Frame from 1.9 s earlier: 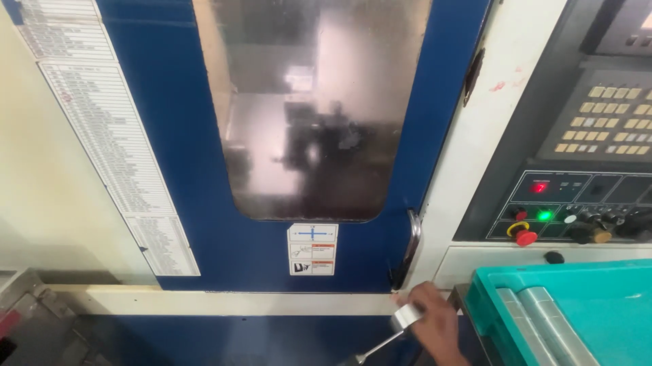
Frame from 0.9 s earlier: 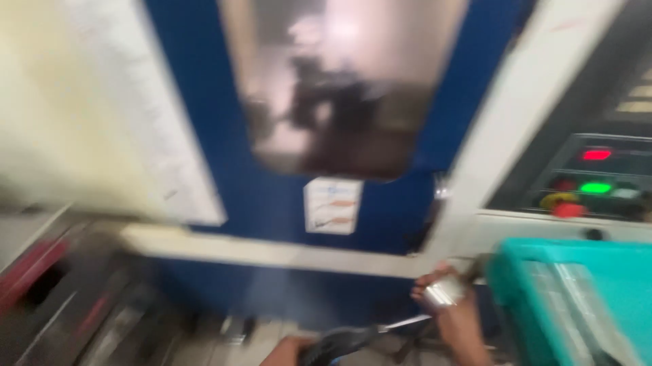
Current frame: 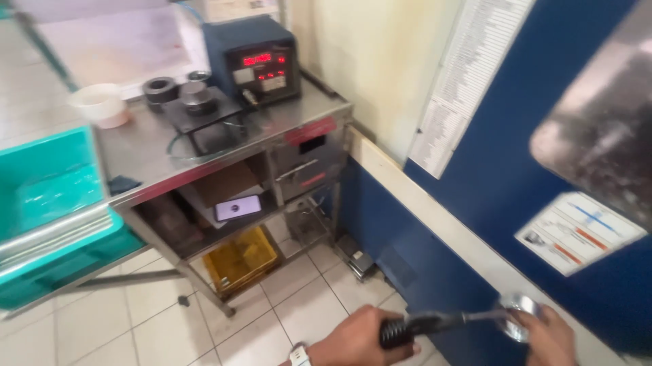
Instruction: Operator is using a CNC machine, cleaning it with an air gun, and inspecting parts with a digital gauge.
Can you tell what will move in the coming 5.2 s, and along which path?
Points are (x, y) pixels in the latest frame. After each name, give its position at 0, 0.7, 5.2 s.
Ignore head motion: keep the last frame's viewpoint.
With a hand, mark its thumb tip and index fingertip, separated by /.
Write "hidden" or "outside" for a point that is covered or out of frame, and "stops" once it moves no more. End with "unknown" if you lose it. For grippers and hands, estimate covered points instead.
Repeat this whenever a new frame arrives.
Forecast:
black air gun with metal nozzle: (428, 324) (380, 294) hidden
left hand: (416, 359)/(410, 352) (373, 307)/(380, 297) (464, 281)/(474, 261)
right hand: (516, 305)/(501, 302) (517, 308)/(517, 300) unknown

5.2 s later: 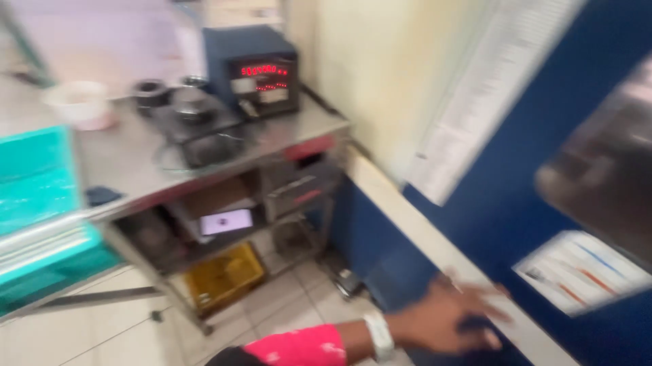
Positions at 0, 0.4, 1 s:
shiny metal ring: hidden (316, 215) (175, 93)
left hand: (486, 343)/(496, 320) (202, 132)/(166, 100) (201, 120)/(178, 104)

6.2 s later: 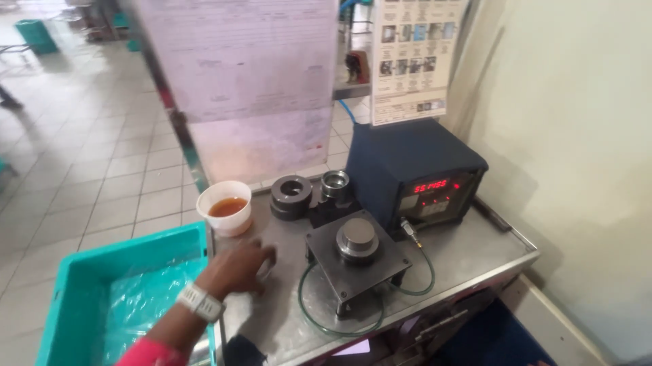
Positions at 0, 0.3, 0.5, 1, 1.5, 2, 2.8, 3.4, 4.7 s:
shiny metal ring: (261, 266) (255, 282) (250, 266) hidden hidden hidden hidden hidden hidden
left hand: (263, 289)/(271, 260) (247, 293)/(263, 266) (326, 294)/(334, 264) unknown

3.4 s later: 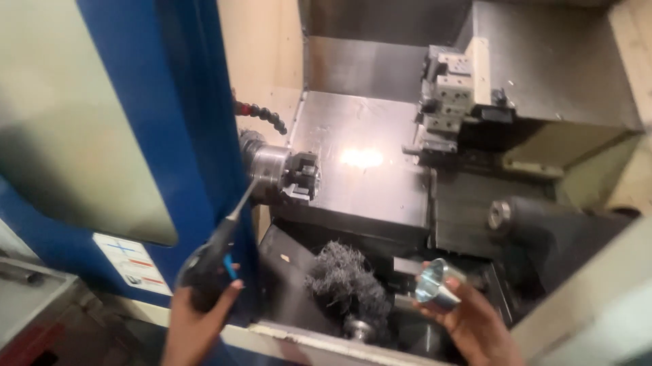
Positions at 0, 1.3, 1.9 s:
black air gun with metal nozzle: (212, 262) (314, 227) (333, 193)
shiny metal ring: (437, 286) (341, 168) (388, 276)
blue sliding machine door with window: (112, 142) (175, 106) (175, 106)
left hand: (238, 287)/(223, 262) (320, 256)/(300, 243) (322, 218)/(320, 206)
right hand: (457, 281)/(432, 269) (345, 152)/(330, 164) (395, 263)/(380, 267)

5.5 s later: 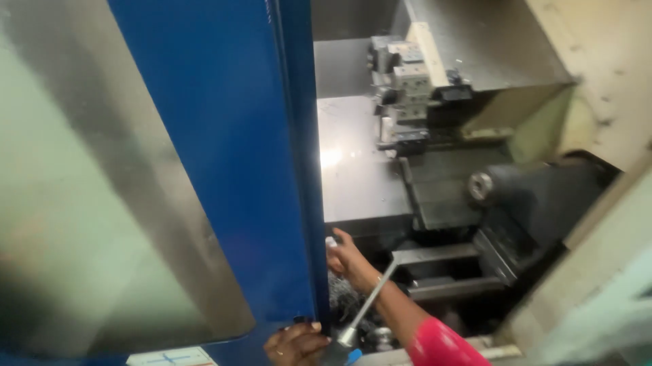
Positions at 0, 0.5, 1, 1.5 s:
black air gun with metal nozzle: (342, 346) (406, 341) outside outside
shiny metal ring: (330, 245) outside outside outside
blue sliding machine door with window: (153, 193) (289, 191) (332, 182) (332, 182)
left hand: (327, 353)/(331, 351) (417, 350)/(404, 339) unknown
right hand: (327, 249)/(333, 240) outside outside/(626, 360) outside

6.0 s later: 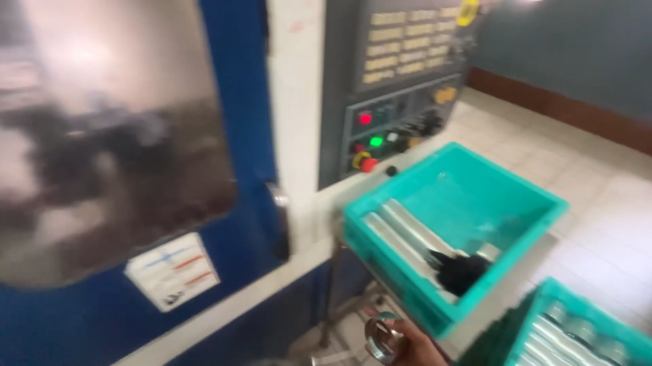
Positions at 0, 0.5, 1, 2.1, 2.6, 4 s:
shiny metal ring: (384, 339) outside outside hidden hidden hidden

